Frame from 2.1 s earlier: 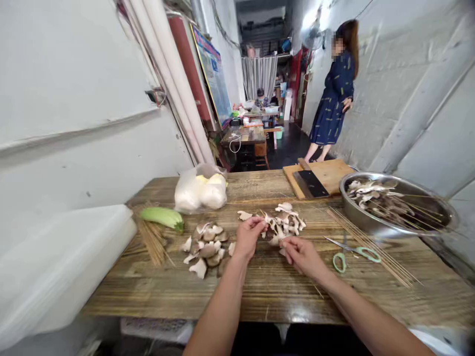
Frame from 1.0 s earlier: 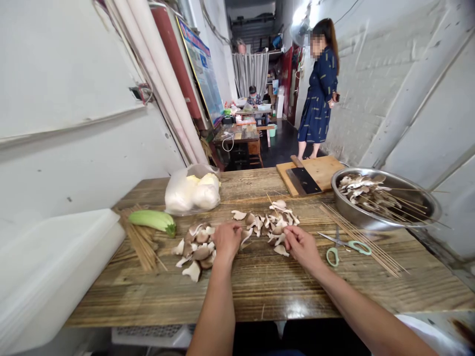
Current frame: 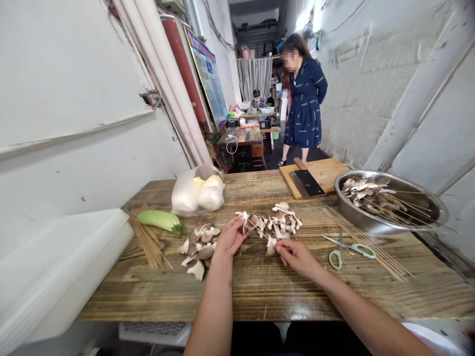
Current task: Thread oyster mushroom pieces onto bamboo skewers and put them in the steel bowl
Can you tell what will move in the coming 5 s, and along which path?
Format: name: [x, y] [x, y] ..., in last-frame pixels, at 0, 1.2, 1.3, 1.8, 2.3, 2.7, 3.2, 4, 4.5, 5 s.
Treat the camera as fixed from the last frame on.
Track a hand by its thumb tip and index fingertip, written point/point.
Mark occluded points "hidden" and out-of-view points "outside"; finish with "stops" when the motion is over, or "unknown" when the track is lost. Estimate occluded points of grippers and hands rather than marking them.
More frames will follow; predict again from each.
bamboo skewer with mushrooms: [272, 242] [273, 241] [273, 240] [276, 235] [276, 237] [287, 223] [285, 225] [271, 243] stops
brown oyster mushroom piece: [244, 222] [251, 221] [253, 223] [269, 232] [270, 237] [283, 221] [281, 224] [267, 245] stops
left hand: [247, 219]/[243, 219] [254, 222]/[250, 223] [258, 225]/[254, 225] [271, 231]/[269, 228] [273, 231]/[272, 232] [255, 223]/[255, 223] [260, 227]/[259, 225] [248, 216]/[248, 218] [248, 217]/[248, 217] [252, 219]/[251, 220]
right hand: [276, 247]/[279, 257] [276, 245]/[278, 256] [277, 245]/[278, 255] [279, 240]/[280, 249] [279, 242]/[280, 253] [290, 230]/[288, 236] [289, 231]/[287, 237] [276, 247]/[279, 258] stops

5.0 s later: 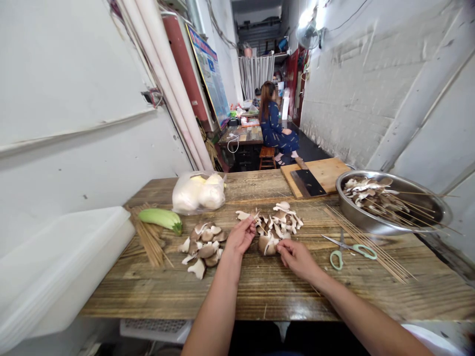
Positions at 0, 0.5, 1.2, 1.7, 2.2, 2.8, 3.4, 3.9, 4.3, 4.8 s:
bamboo skewer with mushrooms: [272, 242] [272, 242] [272, 240] [280, 230] [282, 226] [280, 228] [274, 235] stops
thin oyster mushroom piece: [255, 218] [254, 218] [261, 222] [271, 228] [273, 226] [272, 228] hidden hidden hidden hidden
pale oyster mushroom piece: [241, 215] [241, 215] [241, 215] [241, 215] [243, 215] [248, 216] [246, 222] [244, 232] [246, 224] [252, 219]
left hand: [253, 218]/[252, 219] [252, 217]/[250, 219] [261, 220]/[258, 220] [252, 217]/[253, 216] [236, 216]/[241, 213] [247, 216]/[246, 214] [242, 222]/[242, 222] [240, 225]/[231, 233] [248, 230]/[243, 231] [246, 218]/[246, 215]
right hand: [277, 246]/[280, 258] [277, 246]/[280, 257] [278, 245]/[281, 256] [285, 236]/[285, 247] [287, 234]/[288, 246] [286, 235]/[289, 248] [280, 240]/[282, 251] [279, 241]/[282, 252] stops

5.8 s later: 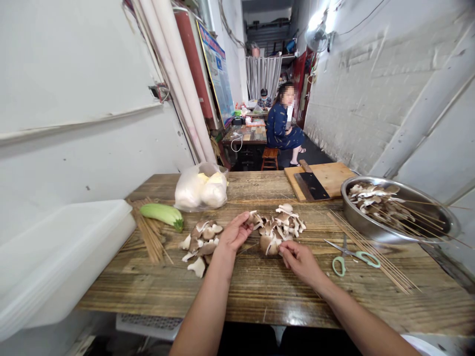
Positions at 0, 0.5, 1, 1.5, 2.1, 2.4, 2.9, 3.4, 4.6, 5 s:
bamboo skewer with mushrooms: [273, 240] [273, 242] [275, 237] [290, 222] [284, 228] [280, 233] [286, 225] [275, 239] stops
pale oyster mushroom piece: [254, 218] [256, 220] [267, 225] [285, 218] [277, 226] [272, 233] hidden hidden hidden hidden
fan-shaped oyster mushroom piece: hidden hidden hidden [262, 229] [262, 227] [261, 234] [266, 247] [250, 211] [252, 213] [257, 219]
left hand: [249, 215]/[247, 214] [252, 216]/[249, 216] [261, 220]/[261, 218] [261, 219]/[258, 213] [264, 226]/[260, 219] [256, 221]/[252, 213] [267, 251]/[267, 243] [250, 216]/[246, 215] [253, 217]/[252, 217] [255, 219]/[258, 217]
right hand: [280, 248]/[281, 258] [280, 249]/[281, 260] [284, 243]/[286, 255] [297, 230]/[296, 241] [291, 235]/[292, 247] [287, 240]/[287, 250] [293, 233]/[293, 242] [283, 244]/[284, 254] [280, 248]/[282, 259] [280, 247]/[284, 259]

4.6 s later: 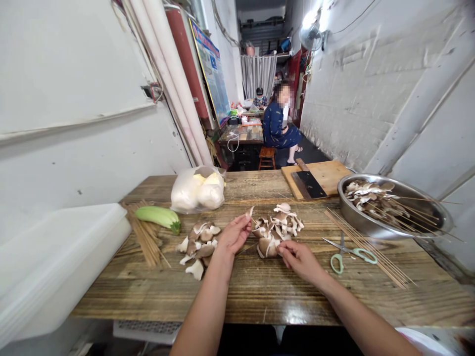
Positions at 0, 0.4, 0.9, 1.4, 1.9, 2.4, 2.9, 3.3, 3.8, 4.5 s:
fan-shaped oyster mushroom piece: [249, 214] [255, 220] [257, 219] [254, 219] [252, 213] [254, 215] [262, 222] [264, 224] [265, 225] [265, 231]
left hand: [251, 217]/[250, 218] [253, 220]/[256, 217] [254, 220]/[254, 218] [252, 218]/[250, 217] [249, 217]/[247, 215] [252, 218]/[250, 215] [259, 222]/[259, 220] [262, 222]/[263, 224] [261, 221]/[264, 226] [266, 240]/[268, 229]

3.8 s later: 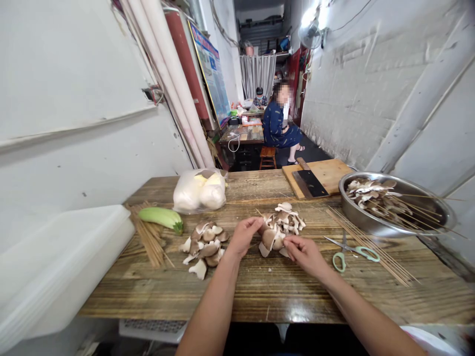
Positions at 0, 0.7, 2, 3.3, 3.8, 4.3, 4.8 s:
bamboo skewer with mushrooms: [275, 234] [274, 238] [276, 238] [284, 224] [284, 222] [273, 234] [270, 239]
broad oyster mushroom piece: hidden hidden [265, 251] [268, 243] [264, 227] [246, 215] [250, 215]
left hand: [263, 221]/[266, 225] [268, 240]/[270, 229] [271, 242]/[265, 241] [268, 250]/[268, 242] [262, 231]/[260, 230] [248, 216]/[243, 216] [247, 217]/[246, 217]
right hand: [285, 241]/[288, 254] [284, 244]/[284, 255] [284, 245]/[281, 250] [294, 233]/[291, 238] [294, 233]/[291, 239] [286, 244]/[284, 252] [282, 249]/[282, 259]

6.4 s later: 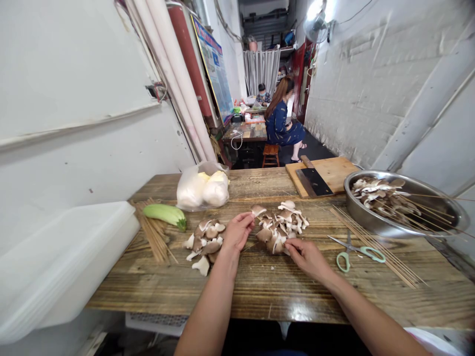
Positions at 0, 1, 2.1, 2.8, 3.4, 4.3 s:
broad oyster mushroom piece: [258, 211] [260, 209] [260, 210] [256, 208] [250, 217] [252, 213]

